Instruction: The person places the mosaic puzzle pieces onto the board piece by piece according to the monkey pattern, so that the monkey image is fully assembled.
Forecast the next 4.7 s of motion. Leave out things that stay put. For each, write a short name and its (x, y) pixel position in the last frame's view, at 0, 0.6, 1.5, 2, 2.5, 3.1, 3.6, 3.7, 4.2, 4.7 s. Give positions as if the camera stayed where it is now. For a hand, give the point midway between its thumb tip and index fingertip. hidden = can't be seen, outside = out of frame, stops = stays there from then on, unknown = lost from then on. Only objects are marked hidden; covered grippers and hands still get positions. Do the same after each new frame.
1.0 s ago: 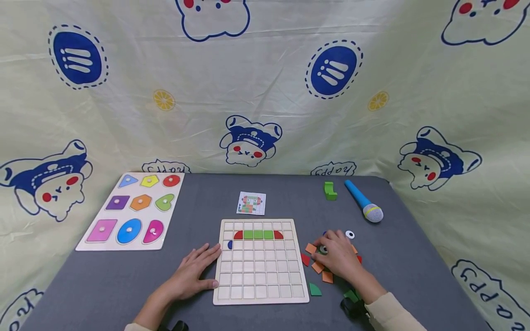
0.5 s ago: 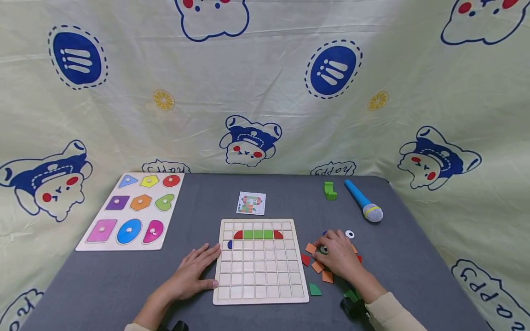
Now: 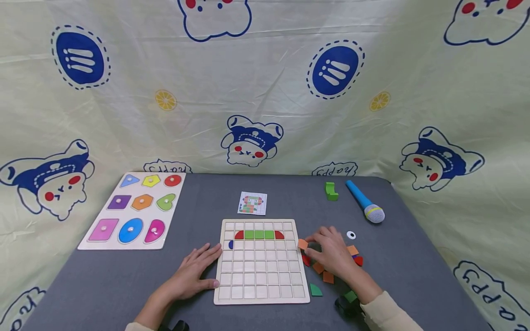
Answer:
orange square tile: (302, 244) (270, 242) (239, 244) stops
right hand: (313, 246) (283, 241) (253, 241) (252, 242) (256, 240) (301, 238) (345, 233) (350, 232) (357, 233) (359, 235)

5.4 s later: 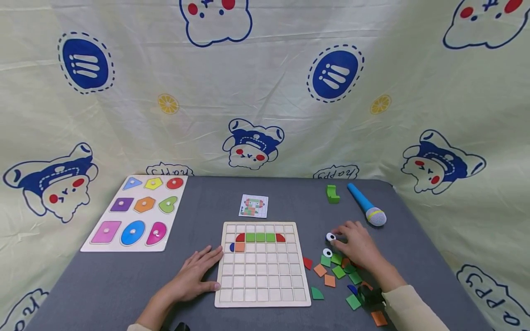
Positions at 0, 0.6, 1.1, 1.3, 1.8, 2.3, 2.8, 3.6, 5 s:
round white eye tile: (330, 237) (284, 249) (254, 248) stops
right hand: (340, 237) (293, 249) (264, 246) (261, 244) (260, 245) (260, 245) (273, 242) (322, 245) (335, 252)

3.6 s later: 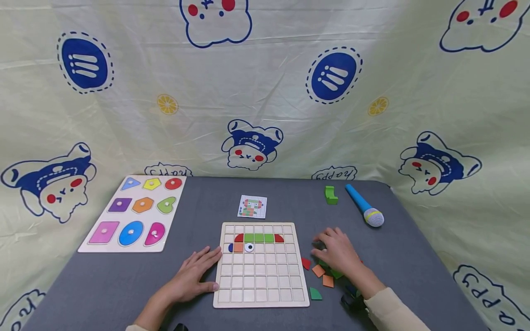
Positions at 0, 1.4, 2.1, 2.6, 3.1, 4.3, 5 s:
round white eye tile: hidden (325, 253) (299, 250) (275, 248) (269, 246) stops
right hand: (320, 245) (333, 253) (307, 250) (285, 247) (279, 245) (282, 245) (321, 248)

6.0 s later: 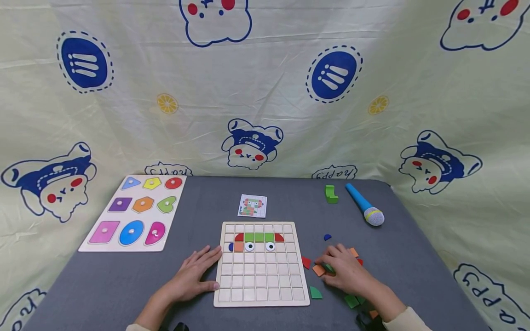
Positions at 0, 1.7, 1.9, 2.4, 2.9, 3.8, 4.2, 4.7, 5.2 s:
orange square tile: (319, 269) (281, 246) stops
right hand: (326, 268) (292, 245) (291, 245) (291, 246) (295, 243) (337, 226) (338, 229) (333, 238) (329, 237)

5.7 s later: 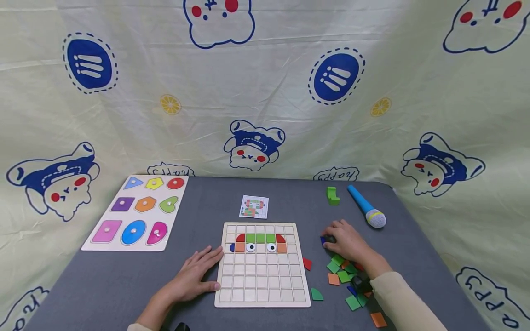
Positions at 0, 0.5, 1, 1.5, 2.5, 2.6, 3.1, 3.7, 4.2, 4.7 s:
blue semicircle tile: (323, 241) (304, 247) (292, 247) stops
right hand: (330, 240) (313, 246) (299, 247) (297, 246) (304, 245) (309, 244) (320, 258) (317, 266) (318, 265) (311, 262)

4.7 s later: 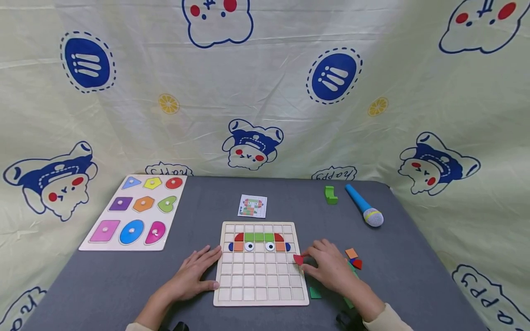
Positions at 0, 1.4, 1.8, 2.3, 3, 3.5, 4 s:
red quarter-circle tile: (298, 259) (238, 256) stops
right hand: (309, 261) (252, 255) (251, 255) (253, 254) (296, 256) (322, 271) (337, 260)

